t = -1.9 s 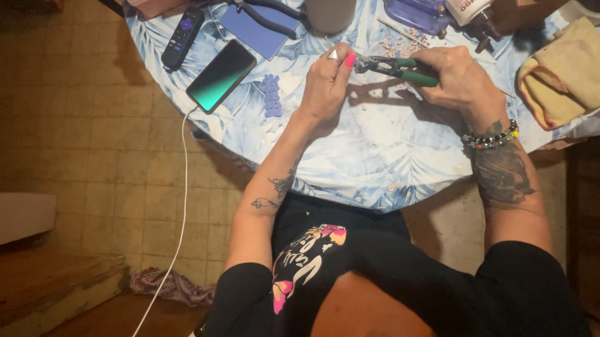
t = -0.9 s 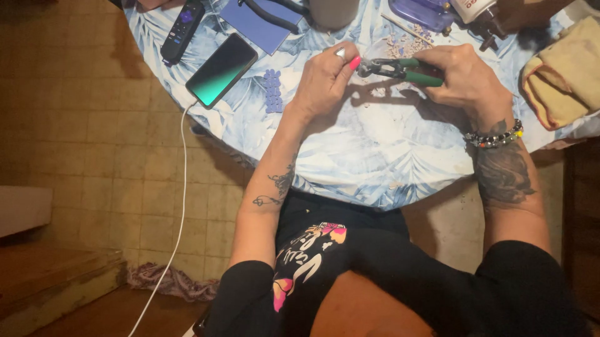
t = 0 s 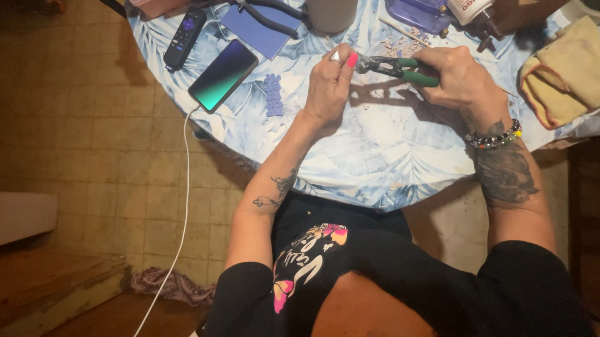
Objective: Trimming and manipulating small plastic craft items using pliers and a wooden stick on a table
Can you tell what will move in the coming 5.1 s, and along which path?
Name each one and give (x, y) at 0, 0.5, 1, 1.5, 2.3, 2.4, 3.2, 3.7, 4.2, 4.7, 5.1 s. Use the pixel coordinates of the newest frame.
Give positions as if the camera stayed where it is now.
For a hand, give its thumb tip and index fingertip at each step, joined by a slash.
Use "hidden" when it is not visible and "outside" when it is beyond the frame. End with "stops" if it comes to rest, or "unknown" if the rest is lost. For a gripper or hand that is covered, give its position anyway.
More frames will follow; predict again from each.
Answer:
left hand: (352, 57)/(340, 80) (353, 59)/(346, 75) (355, 62)/(346, 76) (349, 55)/(349, 68) (349, 55)/(349, 70) stops

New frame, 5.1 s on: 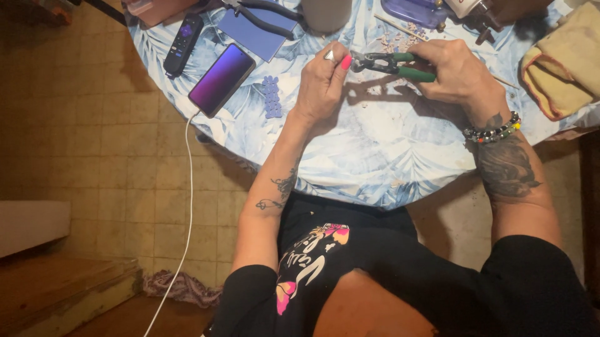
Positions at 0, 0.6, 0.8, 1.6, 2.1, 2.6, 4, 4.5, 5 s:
right hand: (413, 75)/(408, 56) (411, 74)/(412, 65) (417, 76)/(420, 67) (413, 74)/(407, 58) (413, 75)/(409, 62) (418, 77)/(410, 59) (406, 71)/(410, 64) (410, 74)/(407, 61) (404, 71)/(401, 55)

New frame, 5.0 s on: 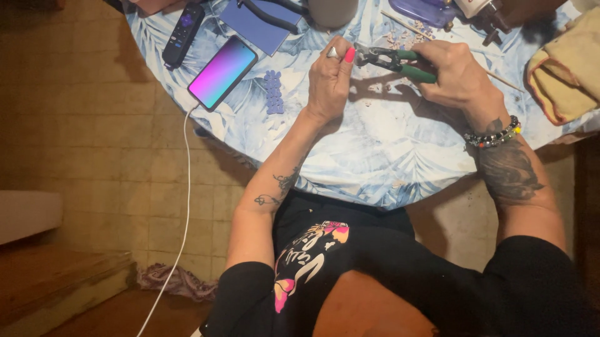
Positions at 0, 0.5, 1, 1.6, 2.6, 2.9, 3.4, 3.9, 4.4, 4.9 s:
green-handled tile nippers: (396, 60) (396, 58) (410, 103) (395, 128) (377, 121) stops
small purple craft piece: (356, 50) (355, 48) hidden hidden hidden hidden (280, 54) (279, 57) (284, 59) (273, 54)
left hand: (351, 51)/(341, 72) (347, 51)/(340, 71) (341, 57)/(349, 73) (338, 89)/(354, 103) (236, 90)/(246, 87) (227, 88)/(238, 83) (225, 88)/(238, 87) (228, 89)/(240, 89) stops
right hand: (412, 72)/(410, 56) (416, 69)/(421, 67) (418, 126)/(441, 98) (394, 156)/(424, 105) (274, 55)/(272, 50) (294, 56)/(284, 37) (284, 55)/(284, 48) (283, 58)/(282, 51) (288, 64)/(286, 53) (279, 56)/(275, 49)

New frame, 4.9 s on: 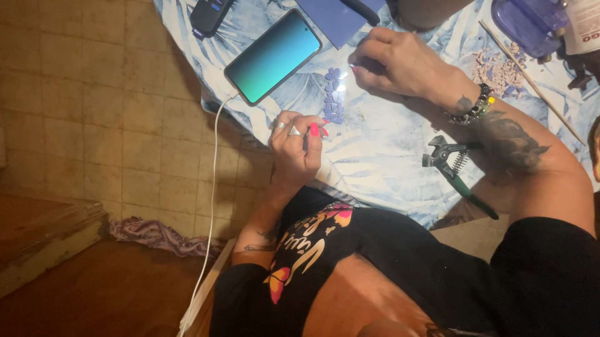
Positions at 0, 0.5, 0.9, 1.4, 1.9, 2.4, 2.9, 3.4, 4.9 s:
small purple craft piece: (352, 66) (346, 62) (345, 67) (344, 68) (345, 69) (345, 69) (345, 69) (340, 74) hidden
left hand: (313, 126)/(322, 121) (312, 126)/(323, 121) (312, 127)/(322, 122) (311, 126)/(321, 122) (310, 126)/(321, 124) (309, 125)/(320, 123) (310, 125)/(321, 123) (309, 124)/(320, 122) (493, 177)/(486, 183)
right hand: (358, 70)/(354, 59) (352, 69)/(352, 59) (352, 70)/(349, 60) (352, 70)/(348, 62) (352, 71)/(349, 63) (350, 68)/(350, 62) (351, 70)/(346, 62) (351, 72)/(347, 66) (487, 183)/(500, 172)

